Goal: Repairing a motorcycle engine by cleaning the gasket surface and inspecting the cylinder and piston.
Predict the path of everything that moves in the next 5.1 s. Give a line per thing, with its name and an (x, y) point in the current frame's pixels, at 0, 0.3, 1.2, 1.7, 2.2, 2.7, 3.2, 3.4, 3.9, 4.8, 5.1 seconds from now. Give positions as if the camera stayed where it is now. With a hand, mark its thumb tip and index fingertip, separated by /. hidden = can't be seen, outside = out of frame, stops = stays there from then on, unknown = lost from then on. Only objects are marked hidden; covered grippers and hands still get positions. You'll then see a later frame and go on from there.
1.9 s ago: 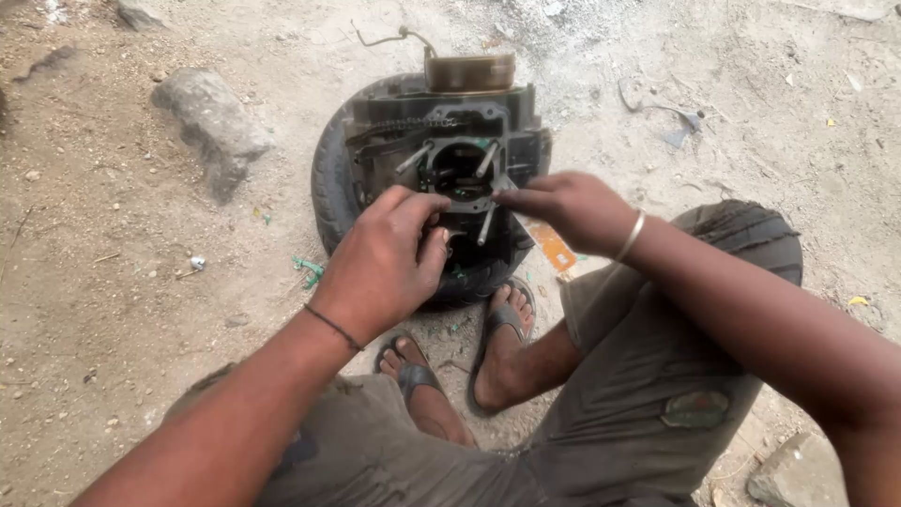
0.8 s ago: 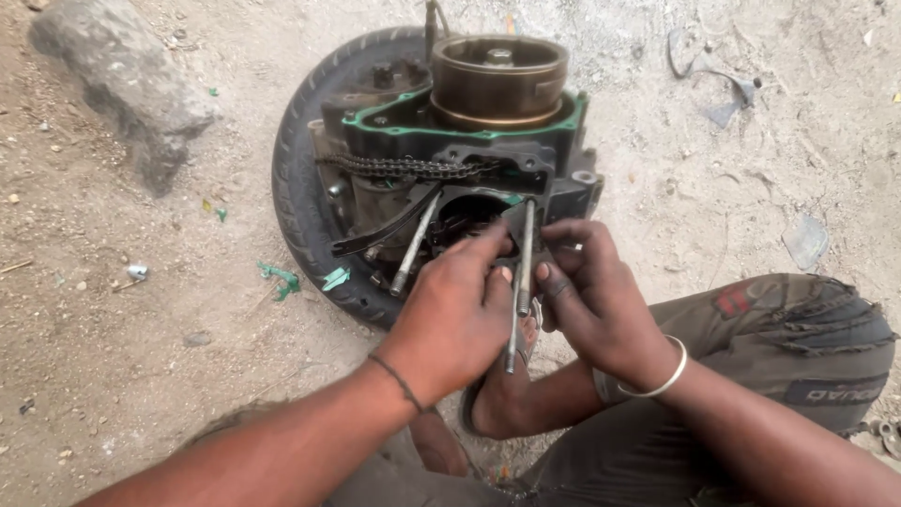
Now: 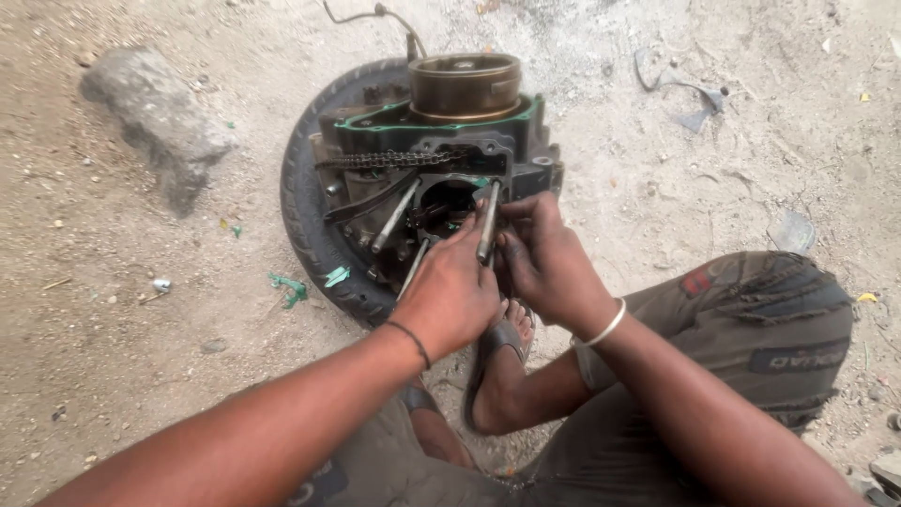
orange and steel scraper blade: (483, 199) (521, 266) (478, 196) (477, 192) (504, 257) (516, 287) (498, 253) (505, 259) (488, 256) (474, 212) (475, 222)
left hand: (481, 269)/(486, 209) (492, 270)/(488, 200) (489, 260)/(473, 195) (489, 261)/(470, 192) (487, 258)/(485, 192) (485, 263)/(470, 188) (479, 246)/(483, 207) (478, 222)/(481, 227) (462, 207)/(468, 233) (464, 195)/(477, 226) (462, 191)/(480, 222)
right hand: (503, 235)/(514, 214) (516, 295)/(512, 213) (504, 269)/(505, 220) (493, 263)/(499, 214) (505, 280)/(512, 219) (542, 309)/(512, 249) (509, 273)/(499, 238) (512, 278)/(504, 249) (482, 248)/(477, 237) (474, 246)/(470, 206) (478, 245)/(469, 198)

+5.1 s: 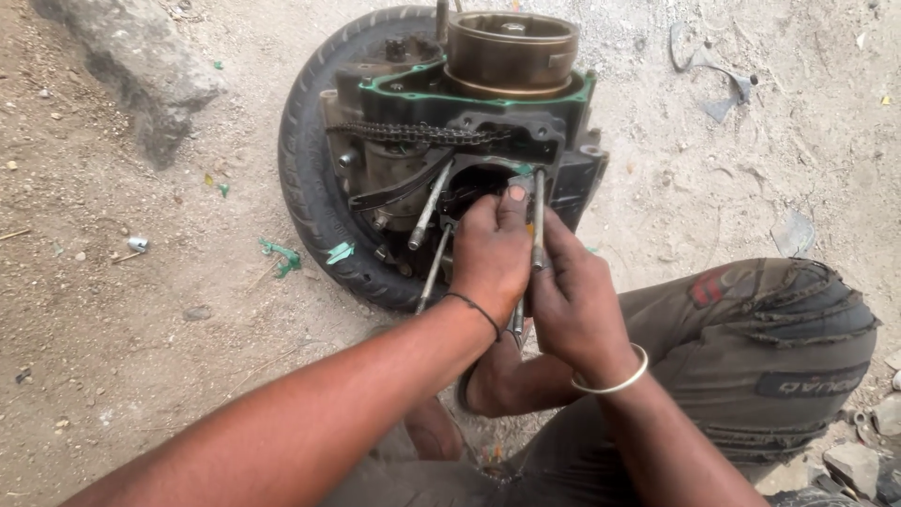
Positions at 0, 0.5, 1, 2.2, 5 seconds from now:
left hand: (517, 187)/(530, 223) (519, 182)/(528, 218) (518, 184)/(525, 226) (522, 184)/(535, 218) (662, 260)/(649, 262)
right hand: (534, 255)/(526, 198) (529, 251)/(525, 197) (529, 245)/(516, 213) (540, 262)/(536, 248) (552, 216)/(553, 204)

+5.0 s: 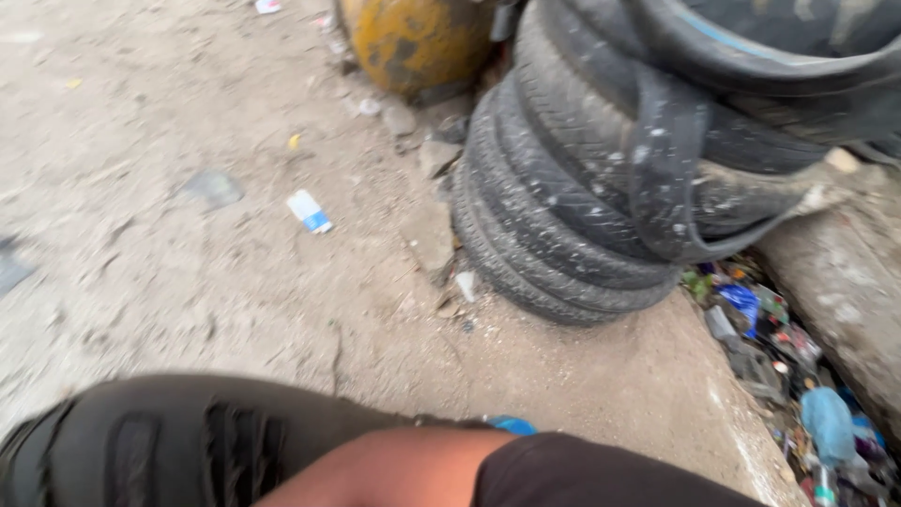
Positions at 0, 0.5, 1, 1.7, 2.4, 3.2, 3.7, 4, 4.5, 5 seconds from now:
left hand: (218, 316)/(230, 316) outside outside outside outside outside outside outside outside outside

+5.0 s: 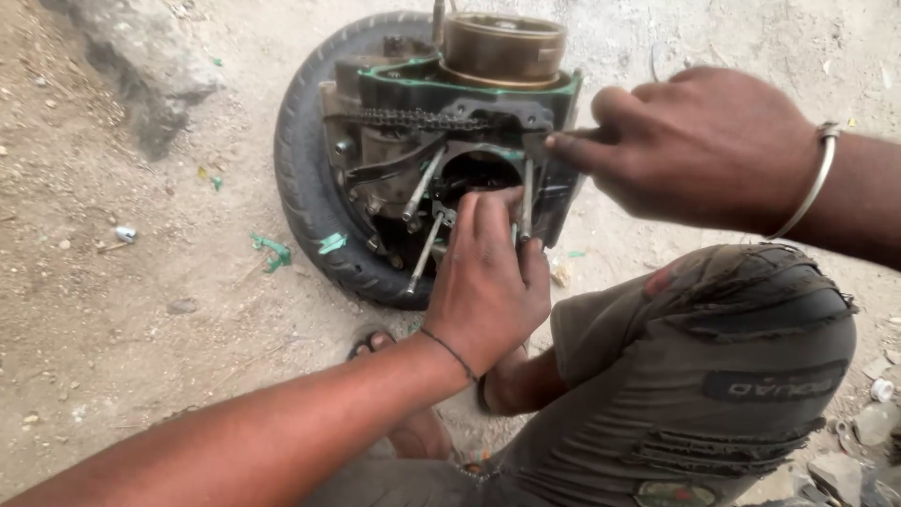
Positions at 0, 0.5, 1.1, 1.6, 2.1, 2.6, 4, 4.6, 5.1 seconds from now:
orange and steel scraper blade: (570, 138) (555, 122) (558, 116) hidden hidden hidden (570, 144) stops
left hand: (533, 247)/(517, 197) (540, 238)/(505, 171) (555, 238)/(490, 143) (571, 246)/(505, 150) (572, 254)/(520, 160) (578, 258)/(531, 166) (554, 248)/(525, 192) (556, 238)/(509, 169) (554, 245)/(506, 140)
right hand: (605, 158)/(565, 136) (615, 132)/(572, 104) (618, 114)/(580, 95) (649, 103)/(633, 79) (626, 145)/(623, 129) (646, 173)/(642, 146) (574, 155)/(624, 154) (578, 165)/(634, 146) (569, 164)/(621, 146)

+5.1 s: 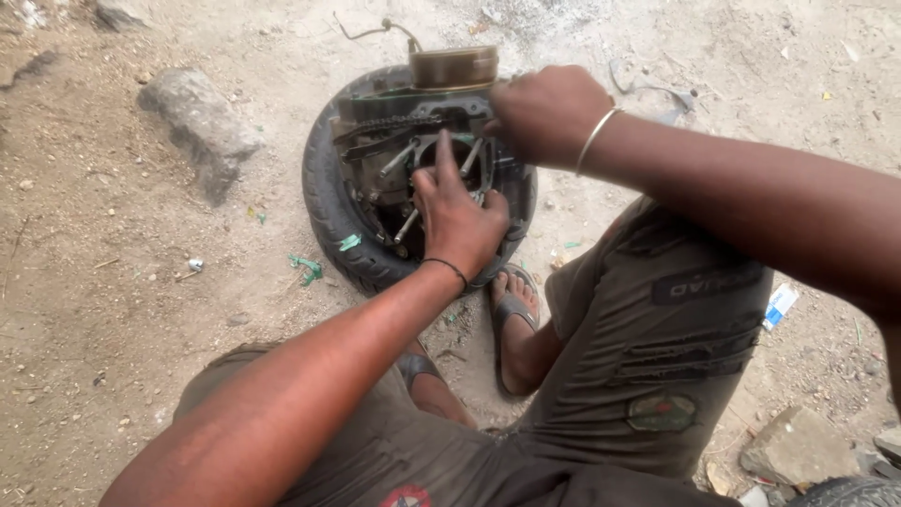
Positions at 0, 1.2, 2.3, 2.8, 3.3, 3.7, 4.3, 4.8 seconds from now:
orange and steel scraper blade: (481, 128) (474, 134) hidden hidden hidden hidden (515, 121) (523, 167)
left hand: (491, 202)/(438, 131) (484, 213)/(437, 143) (471, 204)/(447, 180) (494, 193)/(428, 144) (493, 185)/(440, 117) (490, 192)/(447, 125) (484, 194)/(458, 141) (473, 177)/(465, 165)
right hand: (487, 139)/(523, 121) (484, 143)/(518, 127) (465, 118)/(495, 94) (521, 100)/(514, 80) (490, 130)/(490, 114) (477, 126)/(487, 108) (529, 130)/(531, 121) (528, 181)/(533, 180)

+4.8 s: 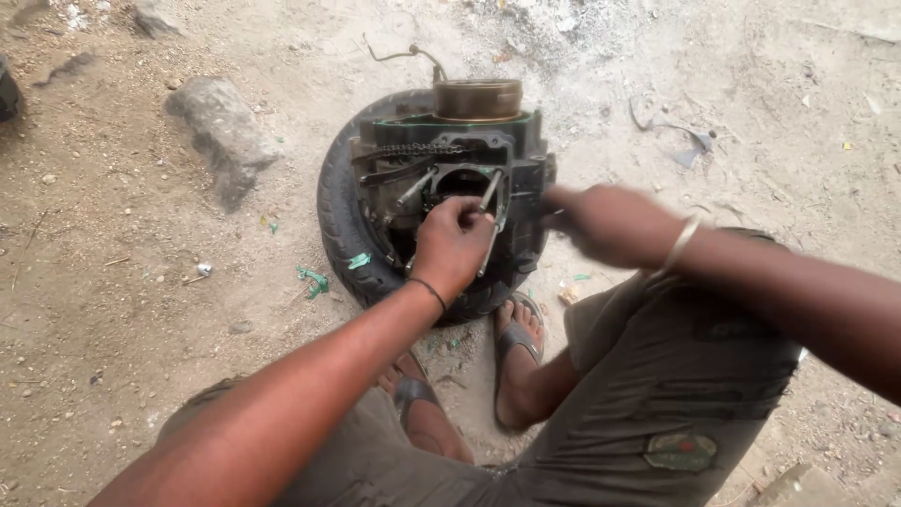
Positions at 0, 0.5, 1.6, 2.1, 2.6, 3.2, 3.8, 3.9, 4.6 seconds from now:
orange and steel scraper blade: (538, 207) (489, 188) (474, 180) (475, 189) (472, 189) (481, 183) (485, 205) stops
left hand: (488, 214)/(480, 200) (481, 202)/(476, 207) (471, 188)/(480, 201) (471, 198)/(483, 211) (472, 195)/(483, 211) (476, 184)/(484, 197) (475, 196)/(489, 209) (475, 194)/(486, 210) (474, 201)/(483, 219)
right hand: (542, 223)/(547, 220) (499, 215)/(505, 197) (484, 206)/(495, 197) (492, 249)/(487, 206) (484, 235)/(480, 207) (487, 229)/(483, 203) (492, 241)/(487, 212) stops

